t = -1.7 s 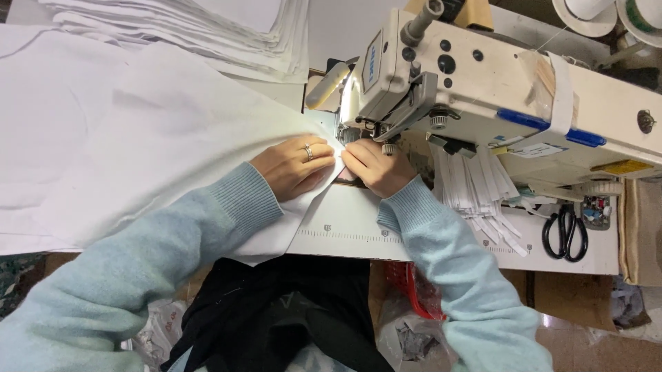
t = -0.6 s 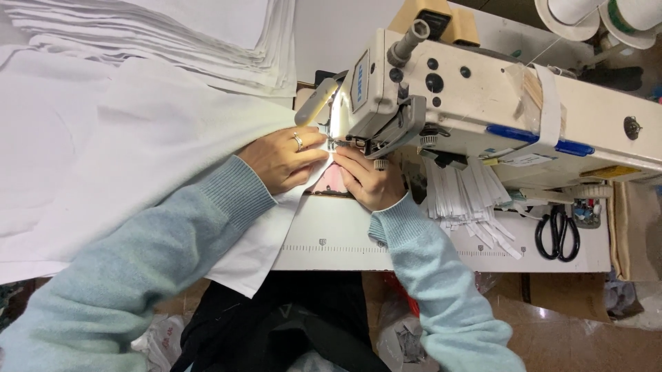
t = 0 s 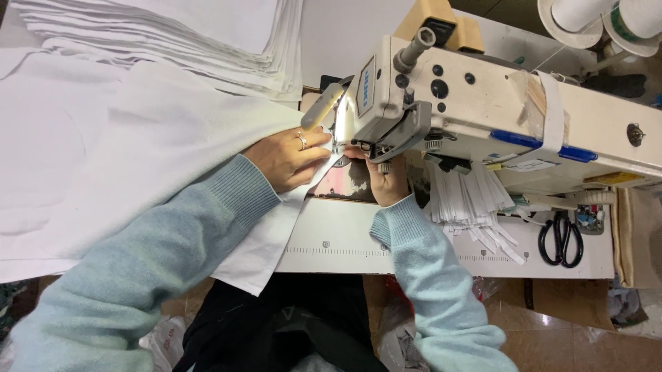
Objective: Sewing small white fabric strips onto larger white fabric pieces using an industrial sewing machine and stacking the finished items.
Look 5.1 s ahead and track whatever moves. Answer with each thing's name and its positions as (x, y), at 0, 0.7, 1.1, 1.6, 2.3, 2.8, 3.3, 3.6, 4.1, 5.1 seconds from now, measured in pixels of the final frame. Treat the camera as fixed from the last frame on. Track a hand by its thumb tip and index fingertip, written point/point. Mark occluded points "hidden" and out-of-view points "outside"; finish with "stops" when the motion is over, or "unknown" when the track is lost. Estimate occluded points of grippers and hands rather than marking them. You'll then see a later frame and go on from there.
white fabric piece marked 7: (191, 150) (190, 152) (181, 166) (206, 181) outside outside outside stops
white fabric piece marked 6: (47, 145) (47, 145) (47, 145) (47, 145) (47, 145) (47, 145) (47, 145) (129, 169) (107, 161) (158, 183)
left hand: (316, 166)/(327, 155) (316, 169)/(326, 160) (284, 157)/(289, 148) (129, 159)/(105, 150) outside outside (48, 10)/outside (77, 162)/(60, 111) (56, 160)/outside (295, 170)/(302, 155)
right hand: (367, 148)/(350, 149) (361, 155)/(353, 156) (303, 250)/(301, 236) (284, 257)/(282, 241) outside (250, 7)/outside (180, 82)/(207, 93) (189, 106)/(216, 96) (153, 109)/(143, 116) (319, 198)/(325, 186)

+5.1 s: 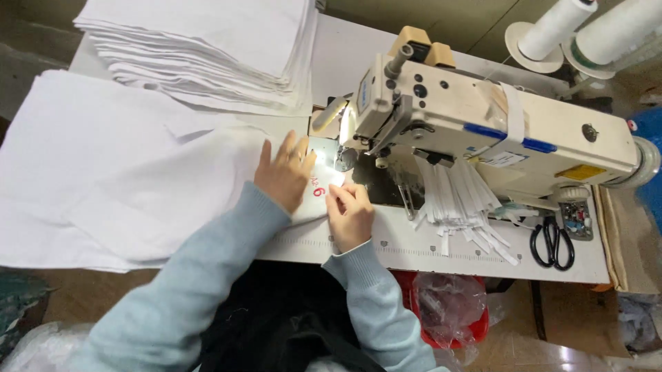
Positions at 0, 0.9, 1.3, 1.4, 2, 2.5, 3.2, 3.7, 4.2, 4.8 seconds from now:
white fabric piece marked 6: (186, 186) (228, 168) stops
small white fabric strip: hidden hidden (436, 190) (437, 190) (367, 224) (364, 225) (370, 225) (367, 234) (355, 244) (360, 223)
left hand: (306, 172)/(312, 160) (325, 226)/(328, 210) (359, 235)/(364, 226) (376, 224)/(371, 218) (364, 206)/(341, 203) (358, 213)/(367, 200) (363, 222)/(353, 179) (358, 223)/(345, 173) (351, 226)/(344, 172) (358, 210)/(341, 177)
right hand: (328, 196)/(332, 186) (420, 191)/(429, 189) (441, 190)/(443, 191) (431, 197)/(433, 199) (377, 242)/(386, 231) (362, 251)/(359, 249) (365, 222)/(364, 232) (370, 227)/(369, 205) (359, 230)/(364, 227) (360, 217)/(359, 206)

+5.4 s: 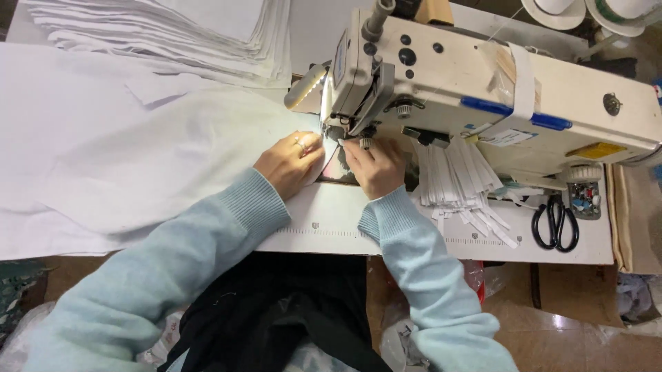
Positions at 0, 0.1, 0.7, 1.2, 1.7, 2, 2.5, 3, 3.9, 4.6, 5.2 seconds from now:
white fabric piece marked 6: (181, 155) (179, 156) (179, 152) (173, 143) (176, 140) (175, 138) (171, 142) (179, 155) outside outside outside
white fabric piece marked 5: (52, 112) (52, 112) (52, 112) (52, 112) (52, 112) (52, 112) (52, 112) (52, 112) (52, 112) (52, 112) (111, 158)
small white fabric strip: (340, 145) (333, 144) (325, 142) (327, 133) (335, 131) (338, 130) (339, 136) (334, 129) hidden outside outside
left hand: (320, 158)/(324, 150) (315, 162)/(320, 153) (314, 158)/(320, 147) (312, 153)/(320, 143) (312, 146)/(319, 138) (312, 146)/(317, 138) (312, 150)/(314, 144) (113, 147)/(63, 135) outside outside (94, 167)/(71, 121)
right hand: (348, 143)/(346, 143) (337, 146)/(336, 142) (333, 160)/(328, 148) (333, 153)/(327, 140) (347, 134)/(342, 127) (348, 131)/(345, 129) (360, 150)/(350, 148) (312, 166)/(318, 158) outside outside (192, 89)/(203, 85)

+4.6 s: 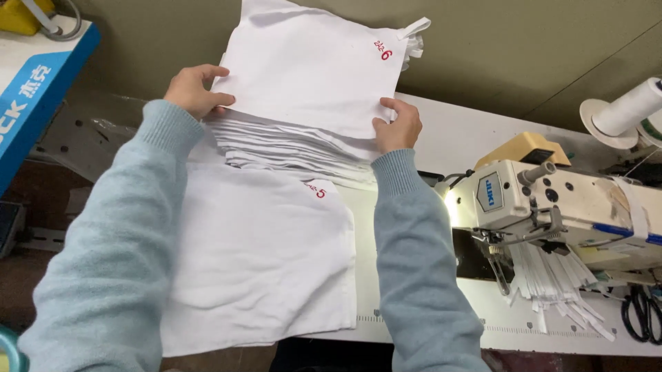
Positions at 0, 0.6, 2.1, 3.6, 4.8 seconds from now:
white fabric piece marked 6: (310, 72) (317, 120) stops
white fabric piece marked 5: (253, 258) (237, 253) (303, 265) (343, 261) (343, 261)
small white fabric strip: hidden hidden hidden (515, 282) (488, 336)
left hand: (232, 101)/(228, 76) (243, 260)/(226, 220) (386, 219)/(388, 208) (509, 302)/(486, 294) (491, 317)/(476, 271)
right hand: (377, 123)/(383, 102) (324, 193)/(330, 189) (428, 262)/(432, 258) (526, 301)/(523, 292) (488, 352)/(498, 336)

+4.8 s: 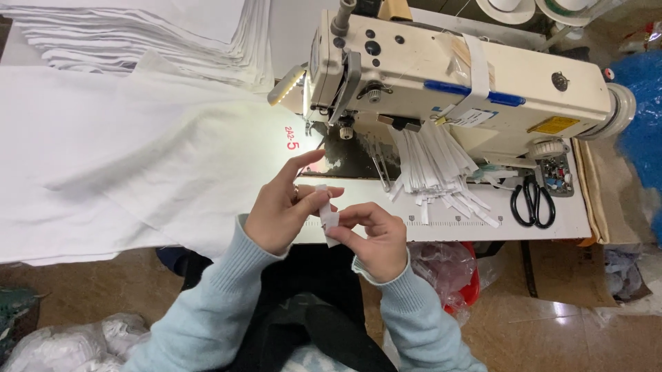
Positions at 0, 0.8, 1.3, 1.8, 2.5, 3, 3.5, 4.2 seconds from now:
white fabric piece marked 5: (181, 160) (181, 160) (181, 160) (181, 160) (181, 160) (181, 153) (174, 142) (171, 141)
small white fabric strip: (328, 215) (335, 211) (322, 229) (324, 236) (319, 198) (319, 138) (309, 139) (309, 130)
left hand: (325, 195)/(319, 154) (325, 202)/(302, 147) (325, 208)/(301, 145) (328, 210)/(312, 154) (312, 174)/(301, 146) (301, 167)/(306, 157) (296, 167)/(304, 150) (293, 149)/(302, 133)
right hand: (329, 231)/(342, 216) (334, 200)/(342, 198) (332, 209)/(335, 205) (344, 218)/(339, 217) (318, 179)/(322, 176) (321, 144)/(319, 139) (315, 149)/(314, 146) (313, 145)/(310, 129)

